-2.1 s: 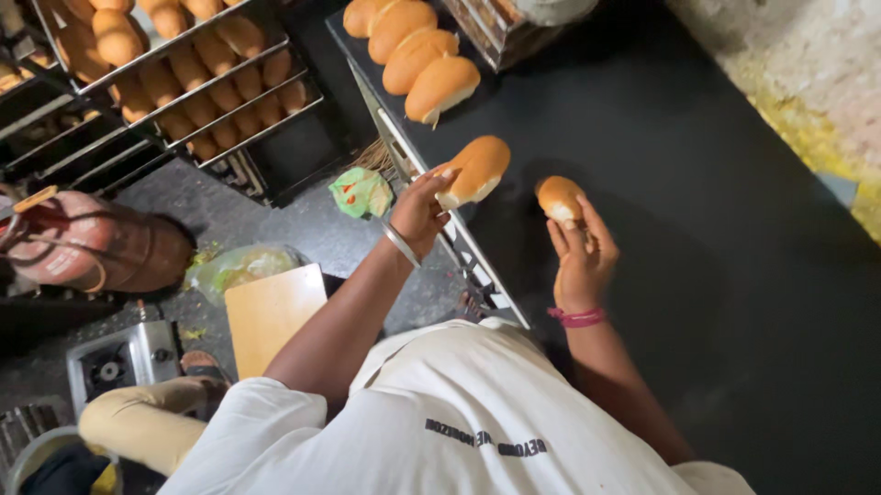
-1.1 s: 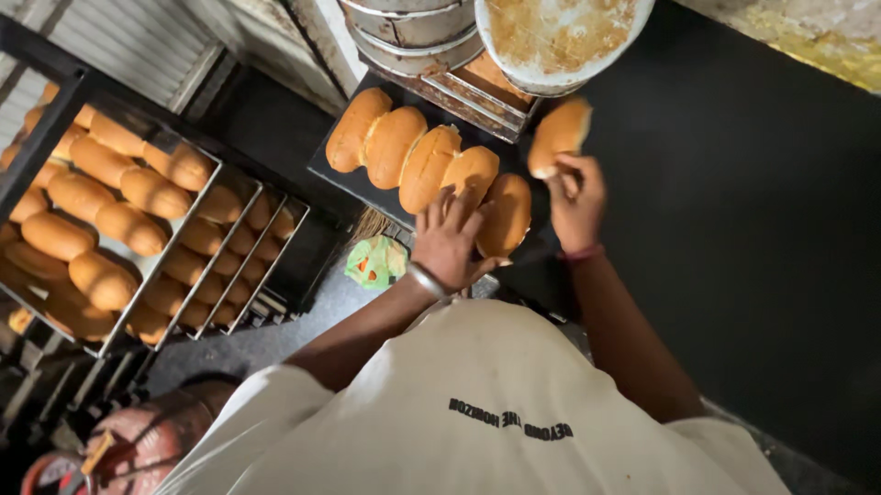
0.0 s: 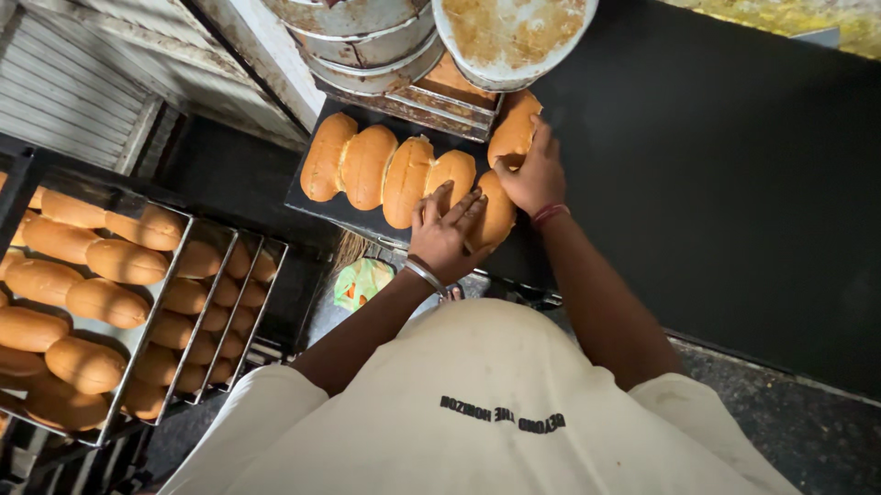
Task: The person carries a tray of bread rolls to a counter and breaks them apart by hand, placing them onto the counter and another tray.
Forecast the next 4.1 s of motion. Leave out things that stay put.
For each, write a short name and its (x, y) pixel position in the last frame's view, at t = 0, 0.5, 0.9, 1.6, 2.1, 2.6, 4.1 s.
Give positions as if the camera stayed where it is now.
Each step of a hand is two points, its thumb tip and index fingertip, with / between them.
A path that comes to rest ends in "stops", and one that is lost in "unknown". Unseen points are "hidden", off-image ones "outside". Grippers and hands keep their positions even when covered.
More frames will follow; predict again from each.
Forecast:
golden bread roll: (493, 209) (454, 144) stops
golden bread roll: (513, 131) (480, 71) stops
golden bread roll: hidden hidden outside outside outside outside (786, 315)
golden bread roll: hidden hidden outside outside outside outside (756, 271)
left hand: (489, 251)/(481, 199) (544, 259)/(542, 212) (794, 340)/(830, 291) outside outside outside (724, 337)/(688, 291)
right hand: (499, 159)/(537, 116) (597, 252)/(614, 232) (818, 347)/(842, 333) outside outside outside (790, 266)/(765, 247)

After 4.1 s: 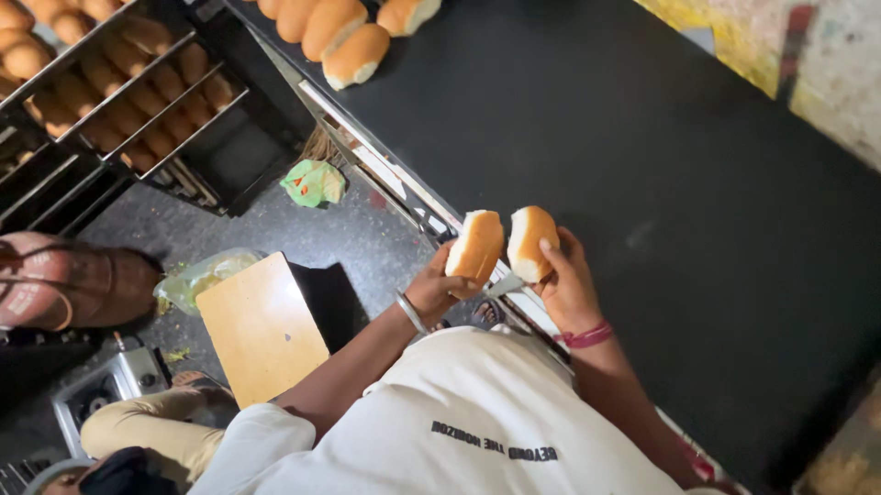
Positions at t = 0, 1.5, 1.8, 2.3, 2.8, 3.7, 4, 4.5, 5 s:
golden bread roll: (475, 249) outside outside outside outside outside outside outside outside
golden bread roll: (531, 243) outside outside outside outside outside outside outside outside
left hand: (469, 284)/(471, 241) (394, 68)/(397, 40) (389, 58)/(394, 32) (377, 59)/(387, 41) (375, 55)/(384, 46) (374, 65)/(382, 69) stops
right hand: (548, 242)/(549, 226) outside outside outside outside outside outside outside outside

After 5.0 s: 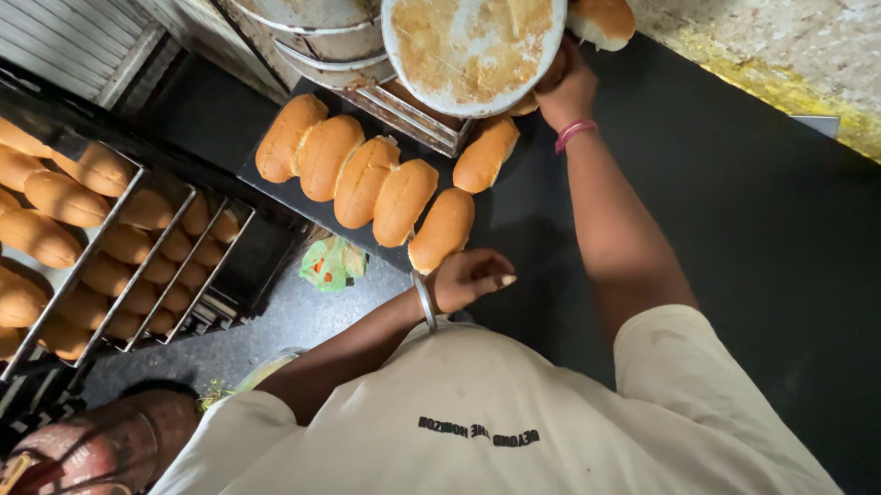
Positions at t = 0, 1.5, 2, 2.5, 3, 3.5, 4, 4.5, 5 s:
golden bread roll: (442, 230) (477, 245) (503, 290) (503, 290) hidden hidden hidden hidden hidden
golden bread roll: (541, 83) (594, 102) (594, 102) (594, 102) hidden hidden hidden hidden hidden
left hand: (509, 281)/(510, 274) (483, 283)/(479, 228) (730, 448)/(751, 418) outside outside outside outside outside outside
right hand: (522, 69)/(555, 30) (510, 181)/(573, 141) (728, 422)/(772, 406) outside outside outside outside outside outside

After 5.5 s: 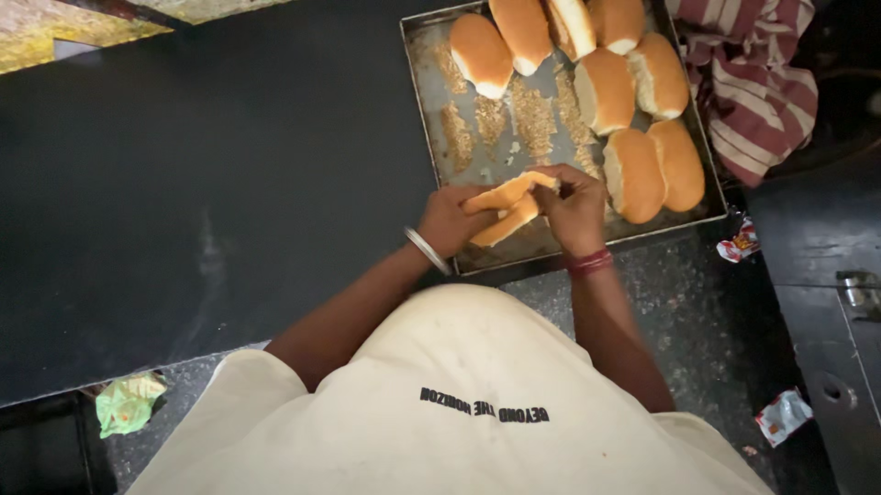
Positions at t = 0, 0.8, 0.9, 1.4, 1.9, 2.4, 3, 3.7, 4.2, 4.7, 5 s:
split bread roll: (507, 208) (472, 207) (473, 213) (471, 206) (461, 204) (492, 193) (535, 174) (492, 228) stops
golden bread roll: (633, 175) (633, 175) (633, 175) (633, 175) (595, 157) (585, 142) (416, 225) (404, 228) (342, 275) (191, 398) (137, 424)
golden bread roll: (677, 165) (677, 165) (677, 165) (677, 165) (677, 165) (677, 165) (677, 165) (631, 170) (519, 146) (272, 299) (206, 315)
left hand: (499, 217)/(502, 200) (468, 207)/(452, 159) (474, 206)/(456, 156) (475, 201)/(457, 154) (447, 219)/(426, 175) (409, 246)/(381, 213) (415, 259)/(395, 207) (401, 258)/(384, 214) (340, 303)/(321, 258) (210, 408)/(187, 371) (178, 426)/(135, 406)
right hand: (532, 187)/(531, 174) (625, 141)/(648, 76) (626, 144)/(652, 81) (610, 138)/(627, 115) (593, 182)/(598, 139) (574, 168)/(601, 114) (536, 180)/(555, 135) (612, 176)/(662, 150) (490, 172)/(602, 129) (283, 276)/(307, 234) (221, 297)/(247, 248)

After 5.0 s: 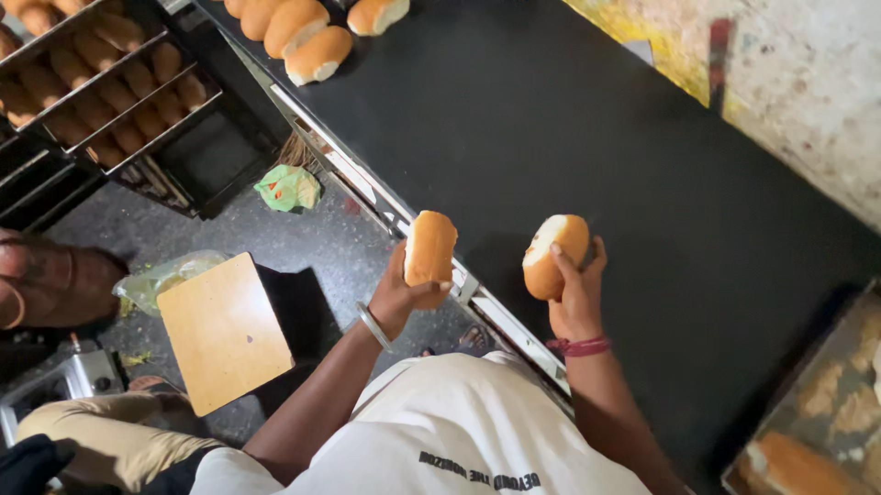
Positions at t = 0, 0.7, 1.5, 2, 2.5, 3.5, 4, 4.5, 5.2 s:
golden bread roll: (429, 257) (384, 112) (380, 20) (381, 16) (383, 16) outside stops
golden bread roll: (556, 256) (440, 84) outside outside outside outside stops
left hand: (442, 287)/(424, 239) (379, 132)/(372, 110) (376, 41)/(377, 26) (377, 39)/(379, 24) (379, 40)/(380, 26) (377, 18)/outside (347, 21)/outside (366, 48)/(351, 18) (370, 51)/(358, 10)
right hand: (558, 250)/(592, 235) (447, 132)/(492, 110) outside outside outside outside outside outside outside

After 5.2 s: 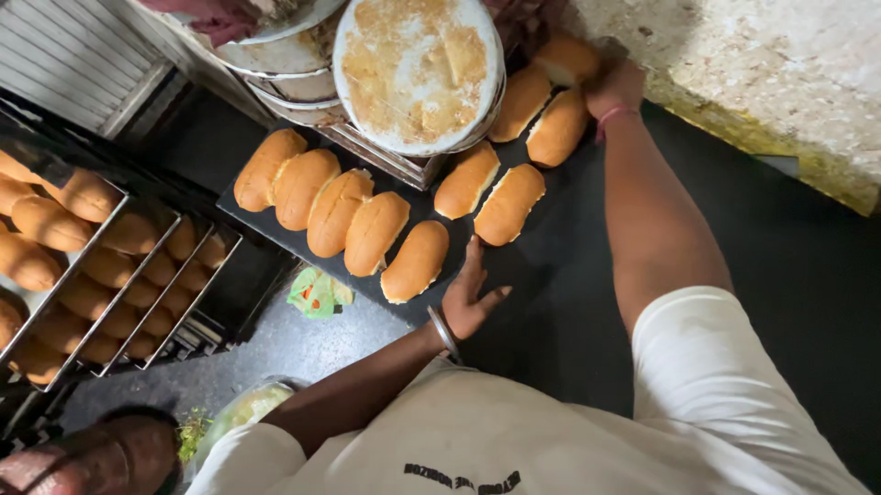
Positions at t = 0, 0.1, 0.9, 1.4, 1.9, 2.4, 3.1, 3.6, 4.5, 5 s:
golden bread roll: (567, 59) (567, 61) (575, 64) (597, 85) (597, 85) hidden hidden hidden hidden hidden
golden bread roll: hidden hidden hidden hidden hidden outside outside outside outside (774, 412)
left hand: (505, 293)/(472, 238) (505, 293)/(472, 238) (507, 303)/(474, 244) (511, 318)/(476, 257) (627, 415)/(618, 339) outside outside outside outside outside
right hand: (575, 78)/(593, 65) (581, 80)/(598, 63) (601, 86)/(623, 75) (540, 248)/(568, 216) (676, 422)/(690, 393) outside outside outside outside outside

